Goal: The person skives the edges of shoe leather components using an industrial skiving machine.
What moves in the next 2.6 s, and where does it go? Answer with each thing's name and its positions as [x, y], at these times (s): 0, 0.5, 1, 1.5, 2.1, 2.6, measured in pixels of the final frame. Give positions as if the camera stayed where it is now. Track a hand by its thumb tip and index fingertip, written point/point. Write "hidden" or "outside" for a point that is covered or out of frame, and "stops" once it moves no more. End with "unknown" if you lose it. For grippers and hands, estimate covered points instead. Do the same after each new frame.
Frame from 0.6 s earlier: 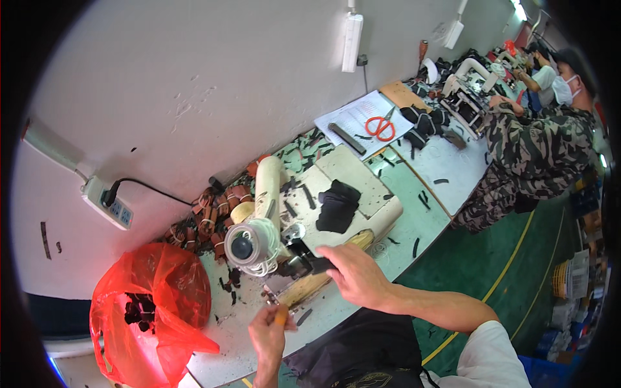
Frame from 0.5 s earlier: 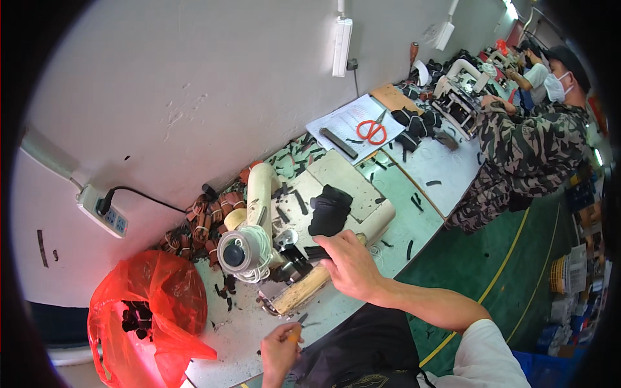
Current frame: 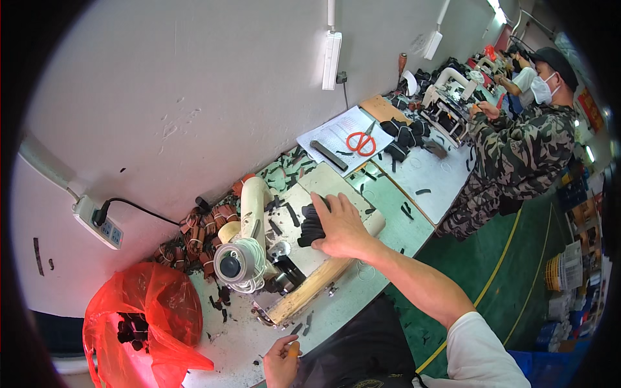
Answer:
stack of black leather pieces: [313, 223] [319, 281] [334, 360] [328, 365] [315, 369] [276, 361]
orange-handled hand tool: [293, 350] [320, 342] [331, 367] [327, 373] [329, 381] [287, 374]
thin rubber band: hidden hidden hidden [364, 270] [329, 326] [285, 382]
left hand: [295, 343]/[296, 338] [329, 330]/[318, 310] [339, 361]/[343, 352] [333, 366]/[336, 356] [337, 378]/[332, 360] [290, 377]/[270, 343]
right hand: [318, 239]/[317, 195] [320, 298]/[317, 247] [336, 350]/[329, 323] [371, 282]/[371, 279] [327, 352]/[328, 348] outside/[306, 387]

